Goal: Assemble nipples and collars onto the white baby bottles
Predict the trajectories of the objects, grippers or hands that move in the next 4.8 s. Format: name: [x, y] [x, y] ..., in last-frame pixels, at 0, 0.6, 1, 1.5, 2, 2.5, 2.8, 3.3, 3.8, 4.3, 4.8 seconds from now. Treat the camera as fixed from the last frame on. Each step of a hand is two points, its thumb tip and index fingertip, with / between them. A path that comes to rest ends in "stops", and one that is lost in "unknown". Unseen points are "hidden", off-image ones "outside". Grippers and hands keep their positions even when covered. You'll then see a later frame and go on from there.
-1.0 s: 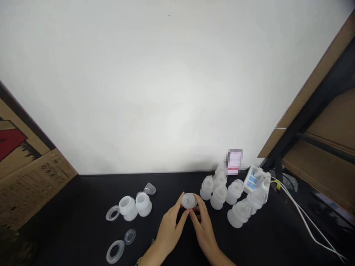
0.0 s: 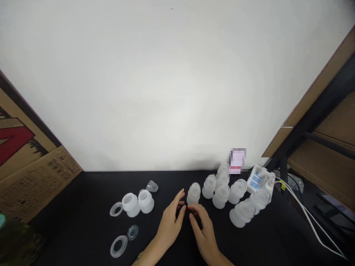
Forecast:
white baby bottle with clear cap: [194, 194] [198, 185] [199, 180] stops
clear silicone nipple: [156, 240] [156, 240] [156, 240] [156, 240] [156, 240] [156, 240] [157, 249] [176, 218] [190, 216] [196, 215] [197, 213]
left hand: [184, 205]/[184, 190] [185, 206]/[186, 194] [186, 207]/[187, 195] [186, 210]/[188, 197] [188, 220]/[189, 217] [169, 236]/[162, 223] [160, 258]/[162, 238] [181, 215]/[181, 212] [190, 208]/[189, 203] [180, 196]/[189, 199] [180, 205]/[182, 193]
right hand: [192, 214]/[188, 207] [193, 204]/[193, 192] [193, 202]/[196, 187] [193, 203]/[196, 186] [189, 214]/[182, 215] [185, 219]/[181, 216] [185, 220]/[180, 217] [190, 205]/[185, 206] [198, 199]/[186, 200] [198, 201]/[190, 197] [196, 204]/[190, 198]

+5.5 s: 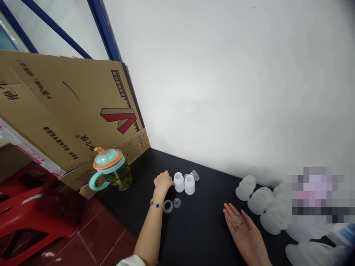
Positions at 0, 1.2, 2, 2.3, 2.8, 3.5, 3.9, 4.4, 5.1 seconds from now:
clear silicone nipple: [237, 222] [239, 219] [237, 218] [237, 219] [237, 218] [238, 211] stops
translucent collar ring: [169, 180] [205, 186] [219, 207] [218, 205] [218, 205] [217, 207] [219, 204] [219, 203] [217, 201]
left hand: [173, 184]/[169, 177] [200, 177]/[210, 176] [207, 188]/[224, 197] [212, 193]/[222, 194] [213, 198]/[222, 196] [215, 195]/[217, 197] [217, 205]/[219, 192] [220, 203]/[222, 195] [221, 203]/[221, 194]
right hand: [236, 213]/[231, 203] [240, 210]/[235, 203] [240, 218]/[234, 202] [240, 219]/[233, 202] [240, 220]/[233, 203] [239, 210]/[237, 207] [241, 206]/[240, 211] [240, 206]/[238, 208] [243, 206]/[233, 200]

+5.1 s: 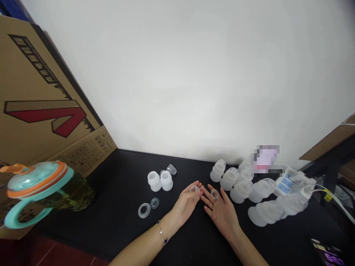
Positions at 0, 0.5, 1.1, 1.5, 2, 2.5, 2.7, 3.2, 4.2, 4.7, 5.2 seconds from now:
clear silicone nipple: [214, 194] [215, 195] [214, 194] [213, 197] [211, 201] [210, 197] [211, 198] [213, 198] [208, 203] [207, 198] [206, 197]
translucent collar ring: [194, 191] [192, 191] [193, 193] [192, 191] [194, 194] [195, 192] [194, 192] [195, 192] [201, 191] [207, 196] [206, 197]
left hand: [198, 191]/[198, 182] [189, 182]/[197, 183] [190, 187]/[198, 183] [191, 182]/[197, 184] [198, 188]/[197, 183] [200, 193]/[196, 179] [190, 180]/[196, 178] [190, 188]/[197, 178] [206, 199]/[204, 183] [210, 205]/[209, 188] [210, 204]/[207, 190]
right hand: [216, 188]/[208, 185] [217, 189]/[209, 185] [216, 189]/[209, 186] [214, 192]/[207, 185] [212, 194]/[207, 192] [206, 200]/[210, 188] [212, 196]/[213, 184] [218, 198]/[211, 182] [216, 193]/[206, 187] [220, 191]/[206, 186] [220, 192]/[207, 186]

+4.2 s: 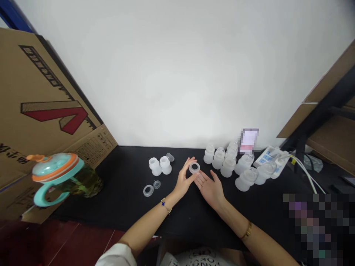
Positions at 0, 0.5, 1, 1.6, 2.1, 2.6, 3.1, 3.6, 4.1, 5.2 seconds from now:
clear silicone nipple: [202, 180] [201, 175] [200, 175] [201, 175] [201, 174] [198, 175] [196, 174] [196, 174] [194, 175] [200, 173]
translucent collar ring: [195, 168] [200, 173] [199, 174] [201, 175] [201, 174] [198, 175] [196, 174] [196, 174] [194, 175] [200, 173]
left hand: [198, 173]/[197, 162] [203, 179]/[202, 167] [203, 179]/[200, 168] [203, 180]/[201, 169] [202, 178]/[196, 160] [196, 172]/[199, 171] [194, 171]/[197, 171] [194, 170]/[198, 171] [194, 170]/[196, 171] [187, 165]/[194, 161]

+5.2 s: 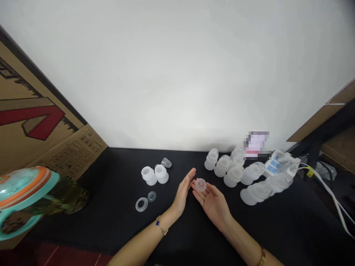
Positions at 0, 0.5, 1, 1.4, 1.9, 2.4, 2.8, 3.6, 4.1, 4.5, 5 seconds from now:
left hand: [187, 176]/[195, 169] [202, 189]/[200, 175] [201, 187]/[201, 176] [201, 189]/[201, 176] [198, 187]/[197, 177] [194, 186]/[200, 178] [199, 187]/[199, 179] [198, 185]/[197, 181] [198, 186]/[197, 182] [200, 187]/[204, 185] [200, 187]/[204, 186]
right hand: [206, 184]/[200, 180] [205, 184]/[202, 181] [205, 183]/[202, 180] [200, 189]/[202, 182] [201, 189]/[203, 178] [200, 186]/[198, 180] [203, 185]/[202, 179] [202, 185]/[201, 184] stops

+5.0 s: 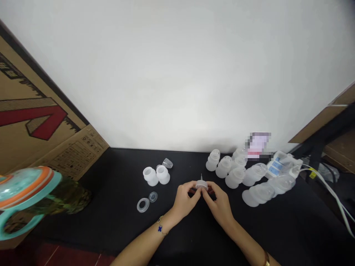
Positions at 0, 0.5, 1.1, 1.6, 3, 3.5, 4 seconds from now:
left hand: [202, 188]/[206, 187] [202, 189]/[205, 190] [201, 189]/[204, 191] [200, 190]/[202, 193] [198, 191]/[197, 197] stops

